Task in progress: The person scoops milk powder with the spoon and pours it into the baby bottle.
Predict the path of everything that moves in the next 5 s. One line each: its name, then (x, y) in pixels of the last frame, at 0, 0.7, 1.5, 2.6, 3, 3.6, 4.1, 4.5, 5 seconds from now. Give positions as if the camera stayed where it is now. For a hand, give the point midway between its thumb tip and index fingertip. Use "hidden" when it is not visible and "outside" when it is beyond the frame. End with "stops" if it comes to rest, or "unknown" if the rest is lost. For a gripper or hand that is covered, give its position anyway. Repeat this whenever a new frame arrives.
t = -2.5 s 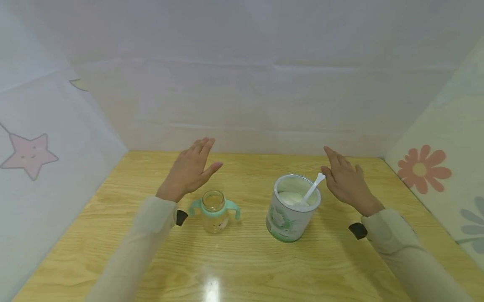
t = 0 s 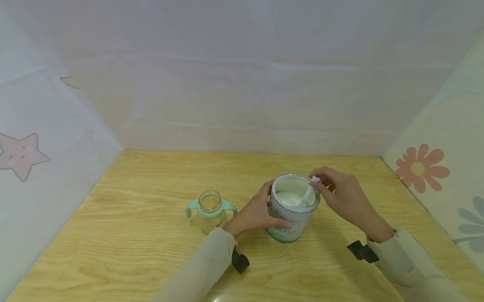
white plastic measuring spoon: (308, 192) (298, 192) (300, 195) (305, 189) (304, 190) (304, 189) (307, 180) (307, 173) (301, 169)
left hand: (292, 201) (293, 201) (292, 200) (293, 200) (293, 200) (293, 200) (293, 199) (288, 195) (276, 188)
right hand: (316, 183) (311, 195) (305, 193) (312, 175) (312, 178) (310, 173) (314, 161) (315, 153) (308, 148)

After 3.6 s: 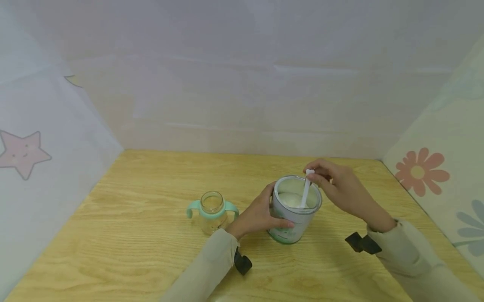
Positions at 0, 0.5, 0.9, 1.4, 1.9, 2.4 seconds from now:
white plastic measuring spoon: (306, 190) (310, 182) (310, 175) (303, 171) (292, 169) (274, 168)
left hand: (295, 202) (294, 201) (289, 197) (278, 189) (258, 181) (238, 184)
right hand: (312, 175) (317, 164) (318, 155) (310, 150) (297, 149) (280, 148)

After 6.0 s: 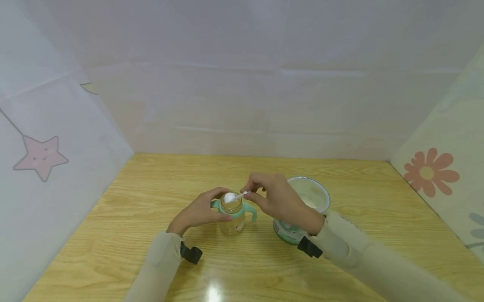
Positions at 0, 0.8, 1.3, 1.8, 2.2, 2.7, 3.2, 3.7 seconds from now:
white plastic measuring spoon: (237, 196) (238, 204) (239, 203) (241, 200) (243, 197) (258, 192) (281, 184) (300, 182)
right hand: (249, 198) (253, 211) (256, 215) (257, 212) (260, 209) (276, 201) (300, 191) (320, 188)

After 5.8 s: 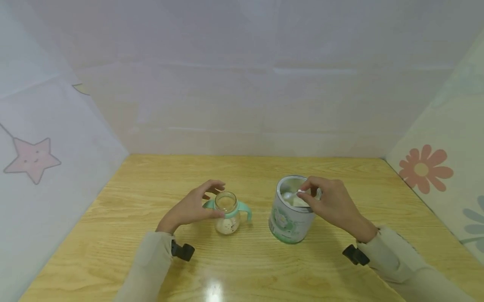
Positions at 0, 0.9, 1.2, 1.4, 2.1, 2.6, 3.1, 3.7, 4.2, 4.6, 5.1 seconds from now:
white plastic measuring spoon: (293, 195) (295, 200) (295, 200) (295, 200) (296, 199) (295, 199) (294, 197) (295, 195) (297, 191) (300, 188) (303, 192)
left hand: (230, 199) (259, 186) (270, 187) (276, 190) (291, 201) (294, 200) stops
right hand: (305, 196) (306, 198) (306, 198) (306, 198) (304, 197) (303, 196) (305, 198) (301, 188) (301, 177) (304, 172) (310, 181)

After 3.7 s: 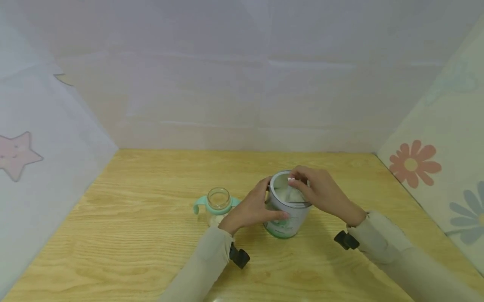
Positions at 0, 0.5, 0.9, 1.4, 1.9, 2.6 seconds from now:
white plastic measuring spoon: (289, 190) (290, 187) (294, 184) (297, 188) (300, 191) (300, 182)
right hand: (294, 184) (295, 173) (298, 168) (304, 176) (309, 181) (308, 165)

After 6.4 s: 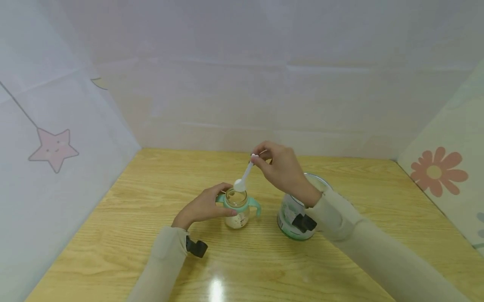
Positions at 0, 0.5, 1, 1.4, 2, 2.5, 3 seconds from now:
white plastic measuring spoon: (247, 173) (246, 180) (246, 191) (245, 199) (245, 198) (255, 188) (283, 178)
left hand: (241, 200) (241, 201) (242, 201) (241, 201) (241, 200) (244, 195) (256, 189)
right hand: (256, 159) (259, 173) (259, 190) (260, 205) (263, 209) (274, 196) (302, 186)

